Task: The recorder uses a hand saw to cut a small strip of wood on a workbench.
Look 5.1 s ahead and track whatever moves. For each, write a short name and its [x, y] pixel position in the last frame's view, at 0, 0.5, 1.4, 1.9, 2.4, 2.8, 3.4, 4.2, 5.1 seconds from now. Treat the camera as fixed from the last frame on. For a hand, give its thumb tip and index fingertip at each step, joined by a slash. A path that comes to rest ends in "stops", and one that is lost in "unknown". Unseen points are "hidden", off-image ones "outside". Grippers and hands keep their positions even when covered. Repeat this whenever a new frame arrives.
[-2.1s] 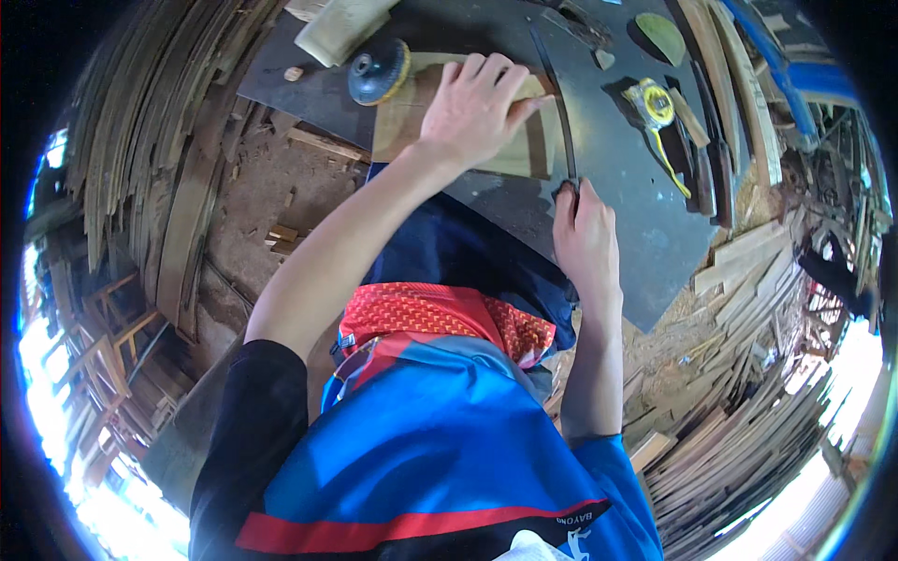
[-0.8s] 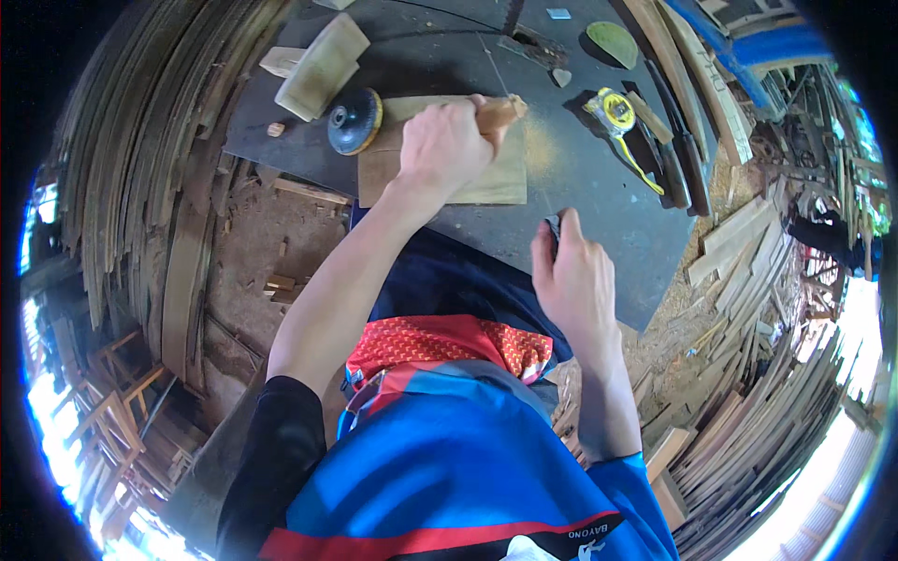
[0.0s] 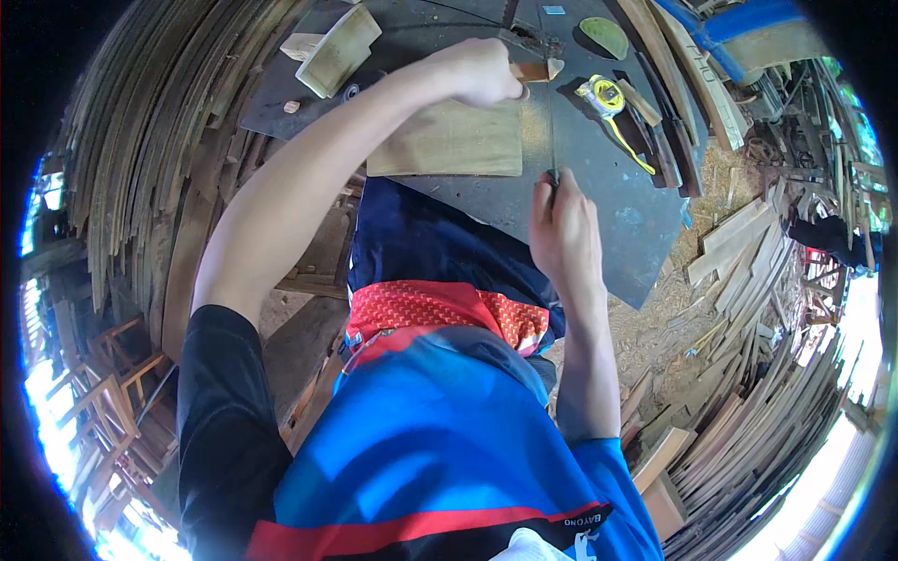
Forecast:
hacksaw blade: [550, 101] [540, 106] [519, 93] [517, 90] [494, 69] [486, 76] [471, 75] [510, 112] [583, 141]
dark grey cloth: [553, 182] [548, 189] [521, 159] [523, 153] [507, 144] [511, 157] [531, 209] [547, 223] [586, 234]
small wood strip: [530, 70] [518, 89] [498, 98] [500, 90] [474, 61] [465, 78] [476, 128] [496, 141] [474, 133]
left hand: [517, 95]/[494, 88] [503, 114]/[478, 107] [475, 111]/[461, 105] [476, 102]/[467, 89] [453, 76]/[443, 64] [450, 93]/[440, 82] [489, 150]/[469, 157] [498, 155]/[470, 134] [481, 147]/[459, 118]
right hand: [544, 180]/[549, 189] [538, 189]/[544, 195] [513, 168]/[512, 168] [509, 158]/[512, 164] [494, 144]/[503, 149] [489, 155]/[512, 158] [512, 209]/[523, 219] [525, 217]/[530, 245] [578, 216]/[578, 238]

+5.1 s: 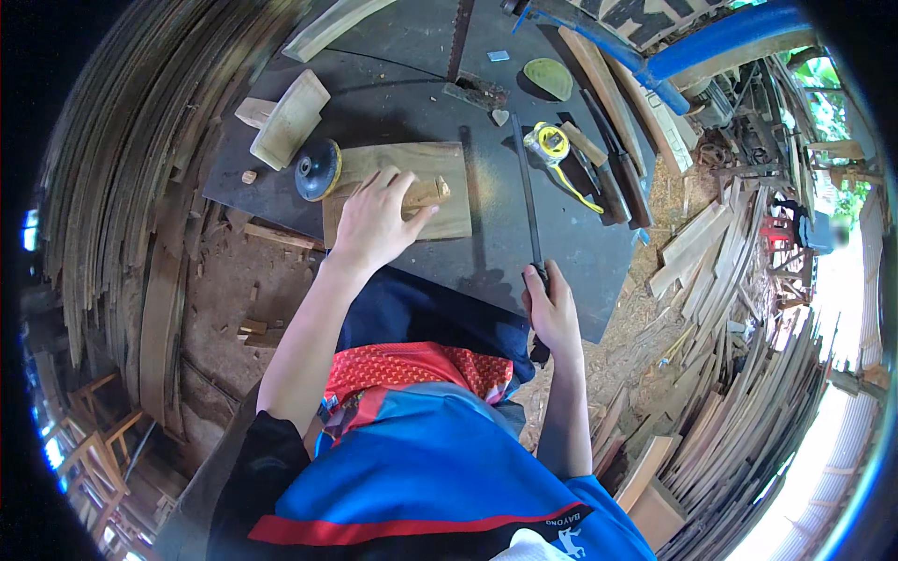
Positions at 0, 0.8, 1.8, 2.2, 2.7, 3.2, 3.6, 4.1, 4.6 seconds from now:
hacksaw blade: [529, 194] [580, 180] [506, 132] [525, 146] [544, 178] stops
dark grey cloth: [539, 280] [600, 265] [583, 182] [592, 224] [626, 257] [605, 260] [430, 161] [486, 170] [478, 159]
small wood strip: [424, 195] [400, 195] [417, 199] [406, 201] [399, 199] [395, 167] [403, 165] [387, 164] [253, 152]
left hand: [431, 209]/[408, 180] [416, 205]/[390, 190] [433, 208]/[404, 198] [424, 213]/[397, 204] [414, 200]/[390, 197] [423, 194]/[402, 140] [426, 237]/[407, 137] [386, 185]/[379, 137] [269, 157]/[240, 116]
right hand: [530, 265]/[532, 285] [591, 255]/[597, 254] [573, 187]/[589, 167] [580, 223]/[604, 197] [619, 262]/[631, 249] [612, 254]/[620, 235] [453, 165]/[452, 155] [478, 169]/[484, 164] [487, 162]/[489, 158]

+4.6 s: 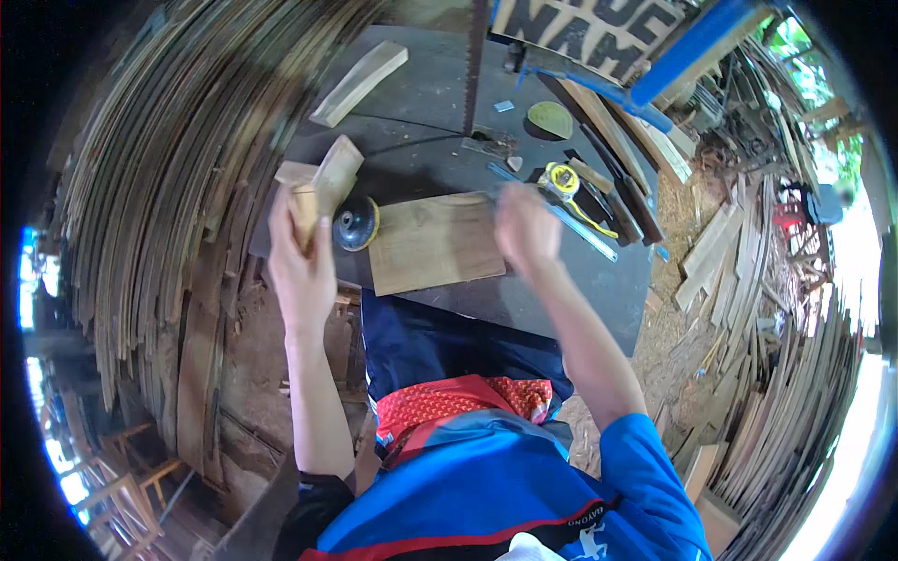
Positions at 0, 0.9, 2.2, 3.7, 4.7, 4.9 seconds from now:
dark grey cloth: [498, 203] [624, 315] [533, 232] [453, 186] [444, 197] [443, 199]
small wood strip: [303, 213] [419, 172] hidden hidden hidden hidden
rectangular wooden board: [435, 243] [435, 243] [430, 199] [426, 162] [422, 170] [422, 169]
left hand: [318, 217]/[288, 181] [425, 193]/[417, 148] [434, 238]/[419, 156] [451, 155]/[410, 126] [450, 173]/[404, 129] [451, 177]/[406, 130]
right hand: [506, 206]/[507, 201] [622, 301]/[629, 300] [541, 207]/[549, 185] [451, 220]/[440, 216] [431, 225]/[413, 215] [438, 231]/[422, 223]

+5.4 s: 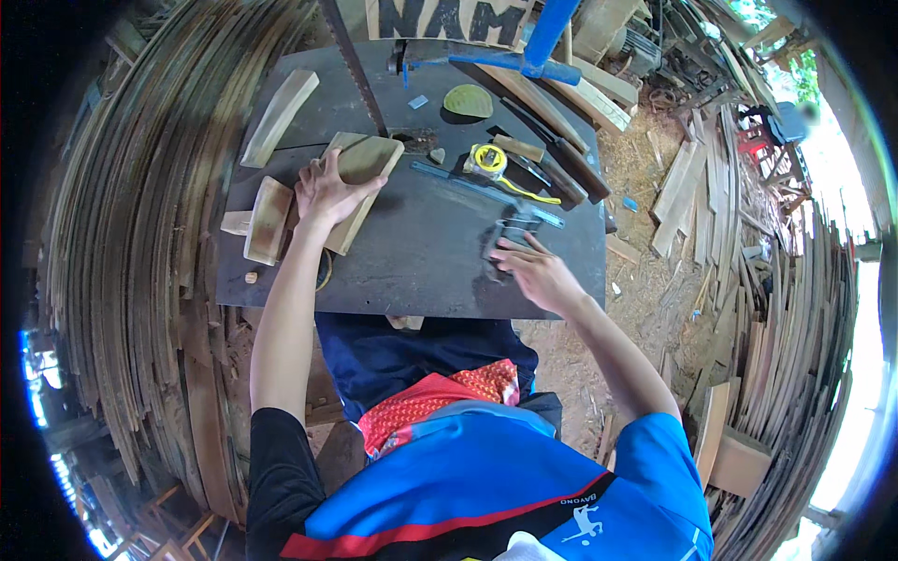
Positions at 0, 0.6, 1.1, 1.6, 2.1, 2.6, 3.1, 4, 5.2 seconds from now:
dark grey cloth: [511, 238] [648, 277] [398, 195] [656, 322] [422, 218] [562, 276] [680, 291] [524, 230] hidden
right hand: [516, 273]/[498, 265] [649, 295]/[645, 279] [394, 229]/[385, 217] [658, 332]/[658, 317] [430, 252]/[411, 229] [563, 303]/[556, 273] [689, 301]/[696, 294] [521, 231]/[518, 210] [572, 270]/[564, 242]

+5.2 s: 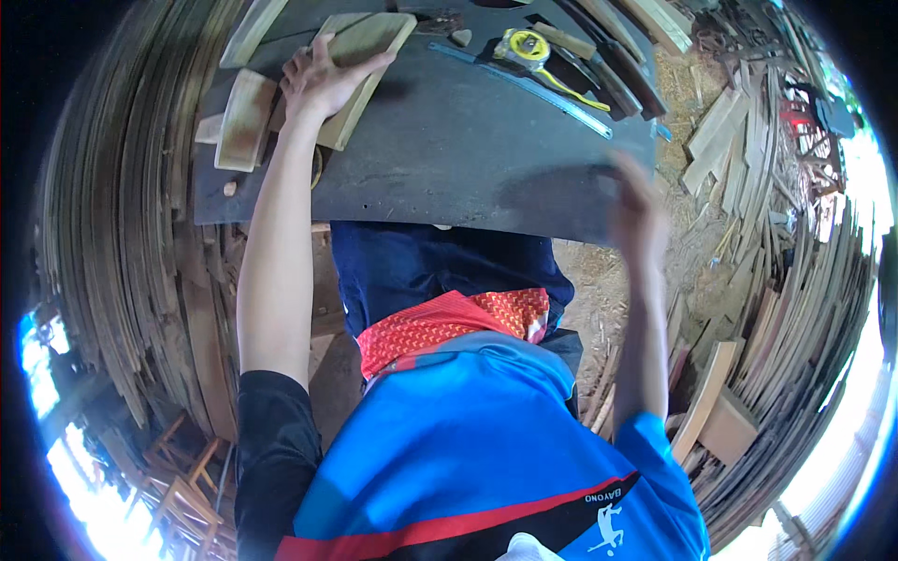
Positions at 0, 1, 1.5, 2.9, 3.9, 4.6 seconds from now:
dark grey cloth: hidden [607, 186] [605, 177] [605, 183] [593, 199] [593, 199]
small wood strip: hidden hidden [366, 58] [437, 138] [447, 152] [442, 153]
rectangular wooden board: [354, 73] [352, 78] [464, 156] [455, 165] stops
left hand: [389, 65]/[325, 30] [392, 86]/[336, 37] [488, 215]/[505, 126] [448, 152]/[450, 121] [469, 162]/[456, 135] [455, 163]/[448, 135]
right hand: [617, 194]/[612, 160] [606, 189]/[608, 172] [599, 178]/[603, 168] [617, 169]/[620, 161] [571, 117]/[579, 108] [581, 122]/[585, 118]

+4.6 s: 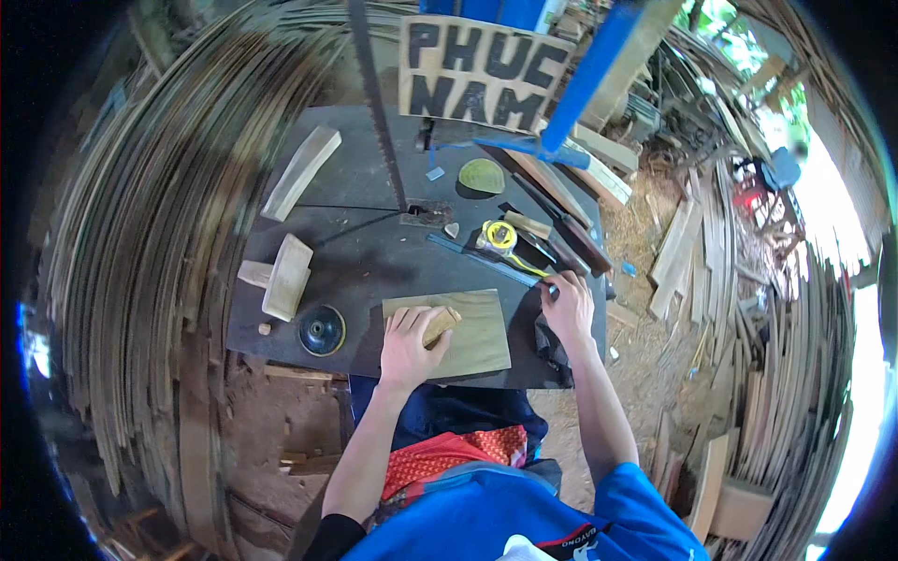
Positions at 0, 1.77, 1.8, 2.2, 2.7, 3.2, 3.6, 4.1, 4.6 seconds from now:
hacksaw blade: [491, 262] [455, 299] [449, 301] [391, 322] [440, 313] [445, 308] [438, 304] [455, 296] [472, 299]
dark grey cloth: [553, 351] [553, 351] [553, 351] [555, 336] [569, 311] [519, 343] [513, 344] [520, 355] [523, 380]
small wood strip: [439, 325] [421, 340] stops
left hand: [448, 332]/[442, 310] [480, 301]/[490, 295] [469, 300]/[479, 294] [414, 323]/[424, 314] [463, 321]/[470, 316] [477, 330]/[484, 328] [473, 336]/[480, 336] [485, 330]/[492, 318] [503, 336]/[507, 328]
right hand: [545, 288]/[549, 283] [550, 327]/[554, 318] [545, 327]/[550, 318] [558, 353]/[574, 336] [581, 328]/[573, 317] [561, 330]/[520, 312] [535, 326]/[517, 315] [536, 335]/[512, 316] [534, 358]/[511, 333]

